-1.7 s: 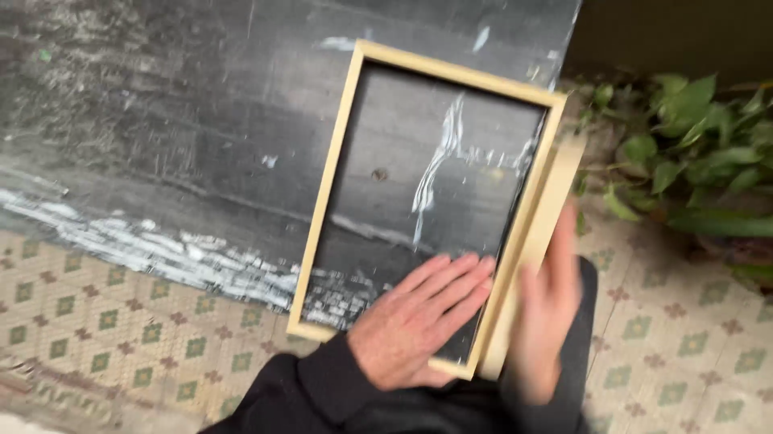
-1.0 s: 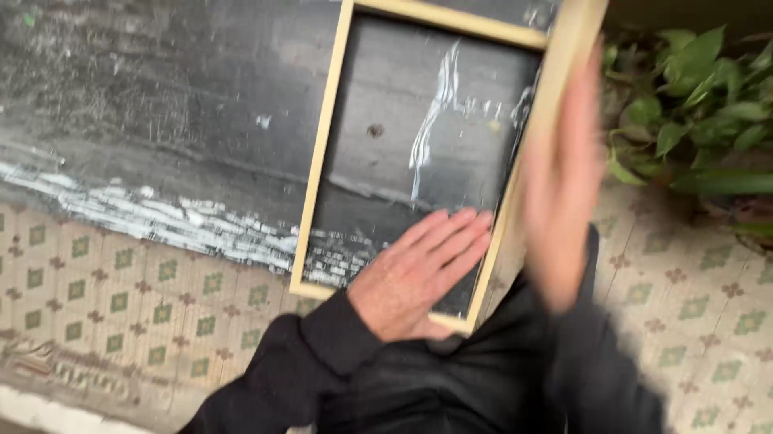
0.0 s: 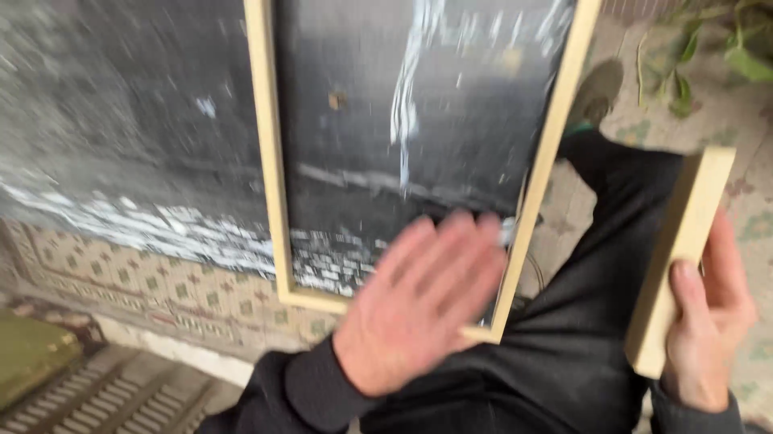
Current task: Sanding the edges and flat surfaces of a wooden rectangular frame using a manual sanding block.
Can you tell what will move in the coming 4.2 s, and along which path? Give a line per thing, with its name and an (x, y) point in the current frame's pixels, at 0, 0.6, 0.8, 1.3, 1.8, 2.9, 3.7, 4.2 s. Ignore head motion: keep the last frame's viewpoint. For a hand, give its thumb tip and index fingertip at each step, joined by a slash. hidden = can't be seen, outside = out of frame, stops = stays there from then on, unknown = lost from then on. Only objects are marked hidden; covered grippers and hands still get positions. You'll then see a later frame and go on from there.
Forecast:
rectangular wooden frame: (411, 108) (411, 108) (411, 108) (448, 241) (373, 203) (357, 176) (365, 173) (368, 179)
long wooden sanding block: (680, 260) (712, 266) (734, 274) (732, 340) (593, 363) (545, 295) (513, 370) (569, 239)
left hand: (475, 335)/(499, 253) (550, 122)/(564, 38) outside (327, 64)/(317, 30) (192, 209)/(175, 200) (498, 339)/(517, 273) (503, 350)/(512, 270) (501, 341)/(515, 268)
right hand: (678, 258)/(718, 208) (708, 261)/(753, 215) (730, 264)/outside outside/(753, 246) (634, 383)/(598, 264) (543, 292)/(597, 223) (528, 327)/(585, 254) (556, 264)/(623, 164)

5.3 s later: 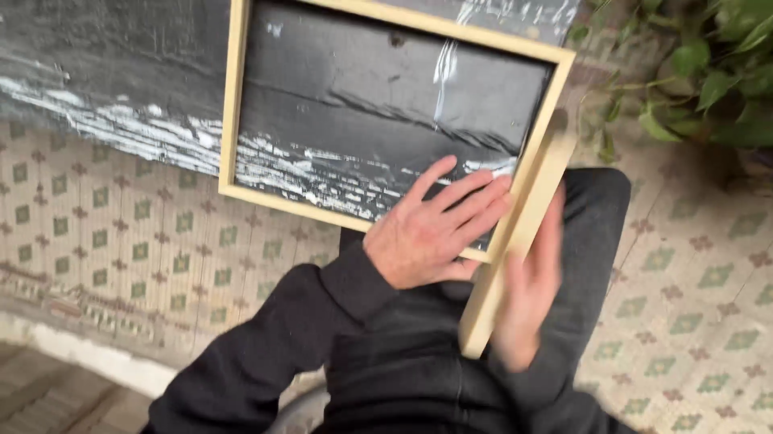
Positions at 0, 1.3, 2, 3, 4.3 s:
rectangular wooden frame: (389, 123) (408, 116) (412, 122) (384, 118) (392, 127)
long wooden sanding block: (517, 244) (532, 248) (586, 40) (539, 173) (524, 222)
left hand: (483, 272)/(510, 192) (481, 259)/(494, 190) (478, 261)/(490, 191) (476, 262)/(506, 182) (482, 277)/(512, 188)
right hand: (526, 215)/(568, 160) (523, 231)/(559, 176) (576, 51)/outside (558, 142)/(602, 81) (526, 211)/(564, 162)

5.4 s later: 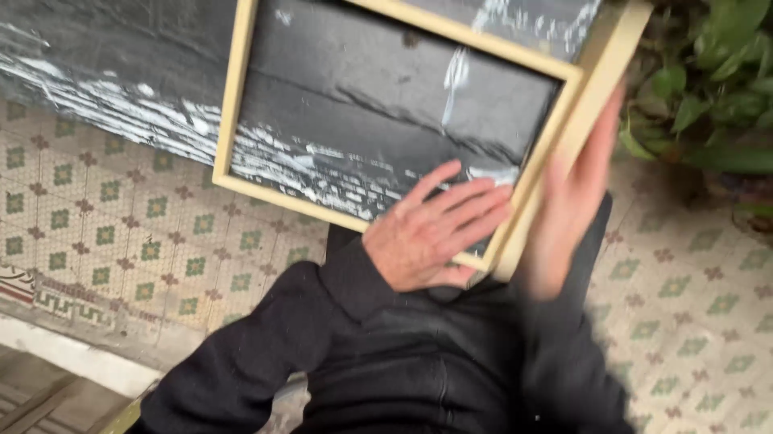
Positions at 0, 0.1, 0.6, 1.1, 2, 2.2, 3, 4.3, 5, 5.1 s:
rectangular wooden frame: (389, 123) (388, 126) (390, 131) (393, 114) (386, 118) (384, 112) (385, 117) (398, 110) (415, 115) (415, 115)
long wooden sanding block: (570, 139) (513, 239) (520, 237) (558, 164) (592, 58) (496, 261) (516, 235) (656, 123) (610, 246) (614, 250)
left hand: (472, 285)/(510, 200) (472, 284)/(506, 200) (475, 284)/(504, 200) (470, 276)/(510, 199) (460, 274)/(494, 195) (463, 269)/(499, 188) (467, 273)/(501, 192) (460, 261)/(503, 181) (484, 264)/(489, 254) (504, 232)/(501, 226)
right hand: (556, 148)/(612, 96) (520, 217)/(571, 170) (520, 217)/(569, 174) (547, 178)/(594, 133) (556, 128)/(607, 69) (496, 247)/(532, 201) (523, 211)/(576, 158) (685, 87)/(677, 65) (612, 243)/(648, 214) (613, 246)/(649, 215)

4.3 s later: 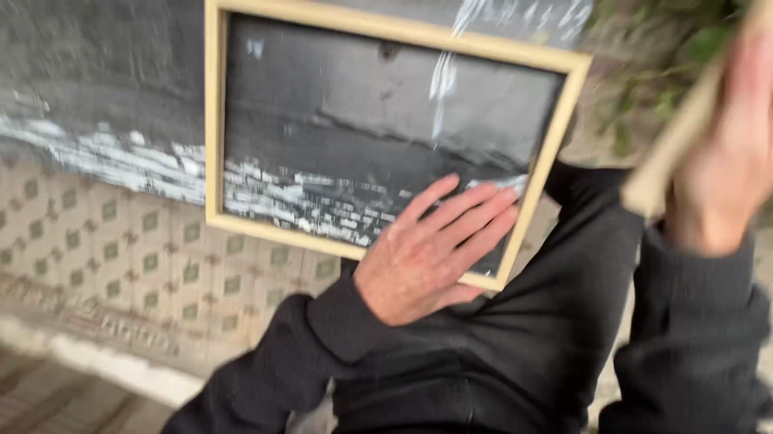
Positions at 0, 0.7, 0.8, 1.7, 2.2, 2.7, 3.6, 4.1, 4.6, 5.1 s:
rectangular wooden frame: (384, 142) (403, 144) (403, 144) (406, 148) (404, 197) (449, 137) (438, 112) (431, 112) (434, 120) (429, 106)
long wooden sanding block: (691, 115) (653, 253) (659, 258) (681, 270) (708, 288) (588, 301) (589, 248) (537, 247) (524, 285) (541, 200)
left hand: (475, 293)/(511, 205) (502, 297)/(506, 286) (519, 261)/(514, 255) (391, 60)/outside (382, 86)/(381, 64) (345, 107)/(327, 102) (478, 291)/(502, 234) (484, 286)/(517, 227) (481, 288)/(510, 226) (476, 287)/(512, 226)
right hand: (722, 69)/(708, 42) (655, 250)/(696, 211) (657, 254)/(698, 213) (675, 275)/(716, 232) (707, 289)/(752, 242) (628, 309)/(595, 222) (616, 256)/(592, 173) (535, 248)/(576, 190) (529, 253)/(568, 203) (543, 196)/(561, 155)

